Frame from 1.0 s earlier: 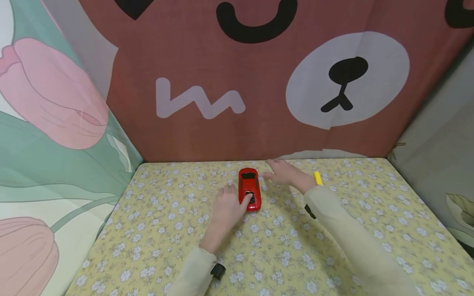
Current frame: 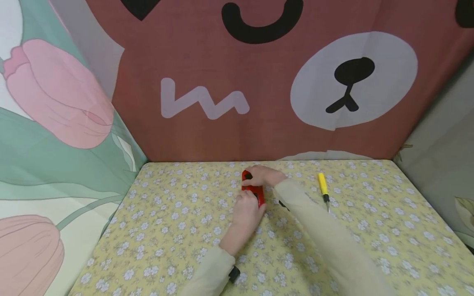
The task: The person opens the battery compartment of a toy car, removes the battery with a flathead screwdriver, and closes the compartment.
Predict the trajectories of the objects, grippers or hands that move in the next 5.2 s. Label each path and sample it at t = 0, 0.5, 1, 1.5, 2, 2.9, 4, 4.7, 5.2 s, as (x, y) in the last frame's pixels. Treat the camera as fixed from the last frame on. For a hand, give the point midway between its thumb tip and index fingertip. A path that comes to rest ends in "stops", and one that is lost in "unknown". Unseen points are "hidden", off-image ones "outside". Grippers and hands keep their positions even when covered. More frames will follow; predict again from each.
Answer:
red toy car: (253, 189) (254, 188) (256, 189) (259, 189) (263, 189) (264, 191) (264, 182) stops
left hand: (258, 199) (255, 200) (251, 197) (247, 188) (250, 189) (253, 189) (250, 172) (253, 172) (250, 168)
right hand: (245, 178) (250, 176) (260, 176) (275, 182) (278, 189) (277, 192) (281, 173) (288, 168) (285, 172)

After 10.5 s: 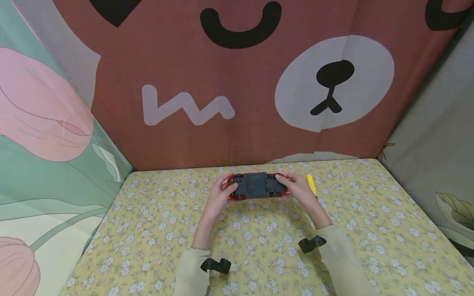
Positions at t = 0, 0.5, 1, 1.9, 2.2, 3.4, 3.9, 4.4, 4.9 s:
right hand: (278, 177) (278, 177) (278, 178) (278, 180) (278, 180) (289, 172) (289, 172) (290, 171) (281, 178)

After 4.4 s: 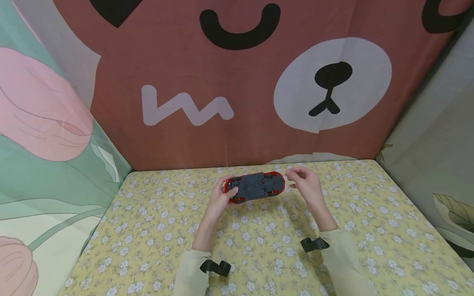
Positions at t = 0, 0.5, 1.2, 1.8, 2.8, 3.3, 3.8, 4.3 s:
right hand: (289, 172) (279, 178) (271, 188) (269, 190) (270, 191) (270, 189) (267, 185) (263, 185)

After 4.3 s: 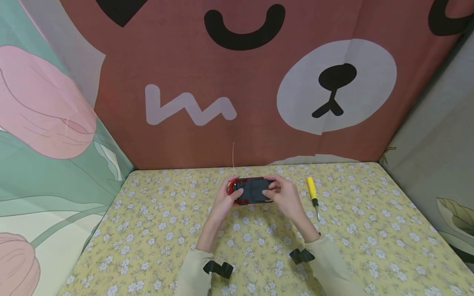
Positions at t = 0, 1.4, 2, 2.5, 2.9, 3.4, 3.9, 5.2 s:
red toy car: (256, 190) (252, 187) (251, 187) (249, 186) stops
black battery cover: (259, 190) (277, 179) (283, 178) (288, 177) (290, 177) (290, 179) (290, 182) (292, 192)
left hand: (243, 183) (237, 180) (236, 180) (234, 180) stops
right hand: (265, 185) (283, 174) (289, 173) (294, 171) (296, 171) (295, 173) (296, 177) (296, 187)

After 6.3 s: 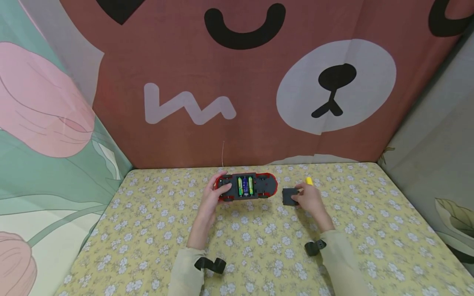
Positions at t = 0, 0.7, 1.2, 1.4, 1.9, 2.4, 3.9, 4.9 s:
yellow-handled screwdriver: (310, 182) (310, 182) (310, 182) (310, 182) (312, 194) (312, 194) (309, 150) (282, 151)
right hand: (296, 193) (301, 188) (314, 186) (315, 188) (315, 193) (315, 194) (310, 151) (284, 153)

